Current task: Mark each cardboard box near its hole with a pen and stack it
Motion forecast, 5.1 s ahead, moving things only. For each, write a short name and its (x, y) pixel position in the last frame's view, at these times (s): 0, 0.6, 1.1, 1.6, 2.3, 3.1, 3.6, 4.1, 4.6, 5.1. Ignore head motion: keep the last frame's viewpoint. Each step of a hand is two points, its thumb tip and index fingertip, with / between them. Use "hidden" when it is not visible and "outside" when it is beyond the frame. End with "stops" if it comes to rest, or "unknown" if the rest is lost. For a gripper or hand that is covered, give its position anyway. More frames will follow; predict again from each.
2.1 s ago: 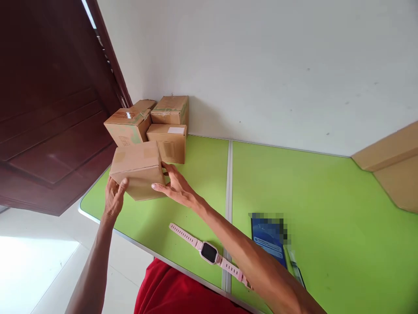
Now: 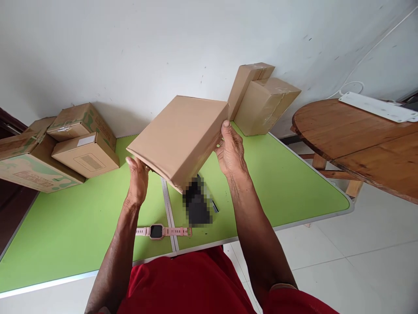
plain brown cardboard box: (179, 140) (169, 143) (144, 153) (164, 137) (169, 145) (160, 161) (158, 156) (182, 150) (182, 161) (184, 159)
left hand: (129, 156)/(154, 146) (129, 151)/(136, 138) (111, 155)/(121, 152) (136, 158)/(140, 158) (138, 159)/(136, 147) (159, 161)/(150, 152) (156, 155)/(148, 143) (176, 137)/(174, 132) (177, 137)/(176, 140) (182, 144)/(176, 132)
right hand: (224, 119)/(211, 123) (221, 128)/(210, 144) (214, 139)/(186, 127) (215, 132)/(191, 130) (215, 141)/(201, 142) unknown

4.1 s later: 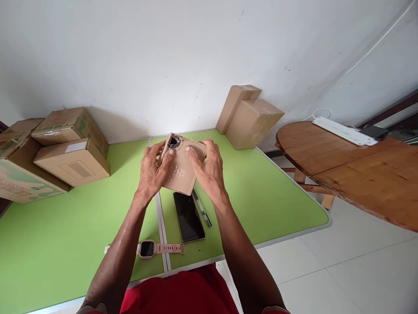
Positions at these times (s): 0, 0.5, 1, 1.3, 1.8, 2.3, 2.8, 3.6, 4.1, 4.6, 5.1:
plain brown cardboard box: (181, 164) (180, 174) (182, 172) (182, 170) (188, 173) (187, 167) (185, 163) (184, 168) (179, 172) stops
pen with black cap: (202, 208) (202, 208) (202, 208) (202, 208) (202, 208) (203, 209) (204, 209) (235, 147) (211, 164) (212, 165) (223, 162)
left hand: (173, 149)/(170, 144) (174, 149)/(173, 152) (180, 156)/(173, 143) (180, 151)/(174, 138) (193, 168)/(187, 139) (191, 157)/(182, 144) (191, 154)/(178, 145) (184, 160)/(177, 145) (182, 166)/(178, 144) (181, 166)/(178, 144) (185, 164)/(174, 144)
right hand: (186, 146)/(194, 147) (180, 149)/(194, 154) (184, 149)/(195, 153) (183, 147)/(195, 152) (188, 151)/(200, 156) (191, 142)/(197, 153) (211, 204)/(200, 207) (238, 140)/(232, 135) (191, 152)/(189, 155) (187, 154)/(188, 161) (195, 151)/(198, 159)

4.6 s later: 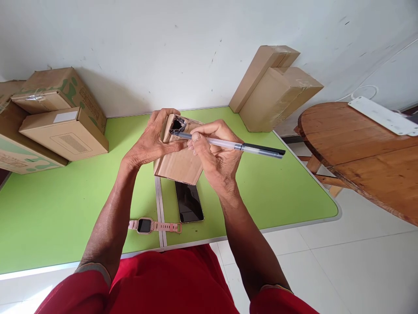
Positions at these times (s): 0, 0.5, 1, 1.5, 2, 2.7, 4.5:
plain brown cardboard box: (180, 153) (181, 152) (183, 146) (178, 142) (175, 142) (176, 144) (159, 153)
pen with black cap: (229, 144) (243, 140) (265, 144) (210, 193) (214, 187) stops
black smartphone: (189, 201) (189, 201) (189, 201) (189, 201) (189, 201) (192, 203) (185, 162)
left hand: (184, 146)/(181, 119) (188, 143)/(177, 119) (185, 140)/(172, 120) (176, 137)/(165, 124) (178, 137)/(163, 124) (180, 138)/(165, 125) (178, 141)/(169, 121)
right hand: (192, 131)/(192, 139) (202, 127)/(205, 138) (233, 124)/(231, 117) (213, 186)/(200, 184) (182, 211)/(197, 202) (189, 214)/(200, 209) (229, 153)/(165, 171)

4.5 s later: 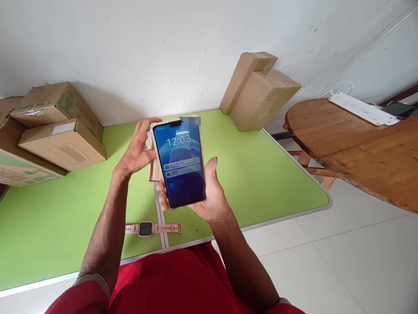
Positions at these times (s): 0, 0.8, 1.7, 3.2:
plain brown cardboard box: (155, 157) (168, 149) (169, 151) (288, 153)
black smartphone: (180, 163) (197, 202) (196, 196) (196, 196)
left hand: (172, 144)/(163, 126) (170, 143)/(157, 129) (169, 147)/(157, 128) (269, 144)/(256, 121)
right hand: (218, 152)/(162, 172) (198, 195)/(199, 209) (196, 195)/(201, 185) unknown

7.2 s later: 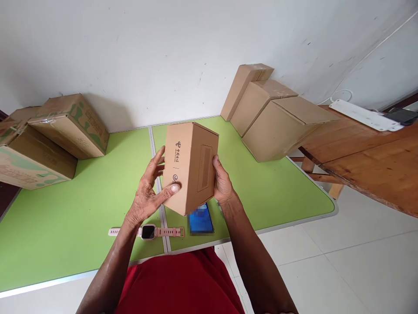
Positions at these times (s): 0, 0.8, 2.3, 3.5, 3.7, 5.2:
flat printed cardboard box with white label: (191, 166) (163, 162) (146, 156) (163, 163) (162, 163) (151, 170)
left hand: (178, 183)/(164, 146) (128, 160)/(140, 158) (119, 170)/(136, 163) (145, 157)/(141, 156) (146, 158)/(138, 156) (140, 159)/(134, 157)
right hand: (213, 153)/(193, 154) (194, 140)/(189, 139) (177, 163)/(179, 139) (159, 155)/(181, 144) (151, 159)/(178, 143) (152, 159)/(174, 131)

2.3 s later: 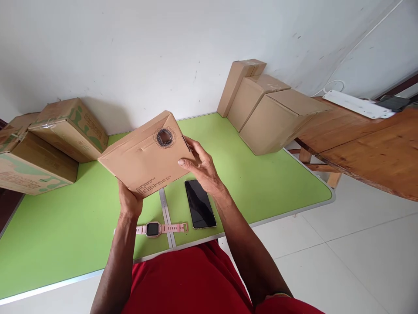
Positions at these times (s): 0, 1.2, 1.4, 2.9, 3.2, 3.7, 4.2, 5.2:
flat printed cardboard box with white label: (148, 155) (164, 162) (163, 162) (152, 169) (148, 174) (155, 172) (161, 178) (162, 179)
pen with black cap: (216, 190) (216, 190) (216, 190) (216, 190) (216, 190) (223, 187) (181, 173) (190, 170)
left hand: (121, 170)/(138, 163) (146, 156)/(142, 156) (147, 158)/(140, 156) (141, 159)/(136, 157) (135, 163)/(132, 161) (148, 176)/(135, 159) (152, 182)/(133, 156) (153, 184)/(132, 157)
right hand: (178, 160)/(179, 137) (159, 154)/(180, 143) (153, 158)/(178, 141) (153, 158)/(173, 130) (224, 176)/(208, 173) (231, 178)/(225, 184) (158, 168)/(154, 163) (165, 167)/(165, 171)

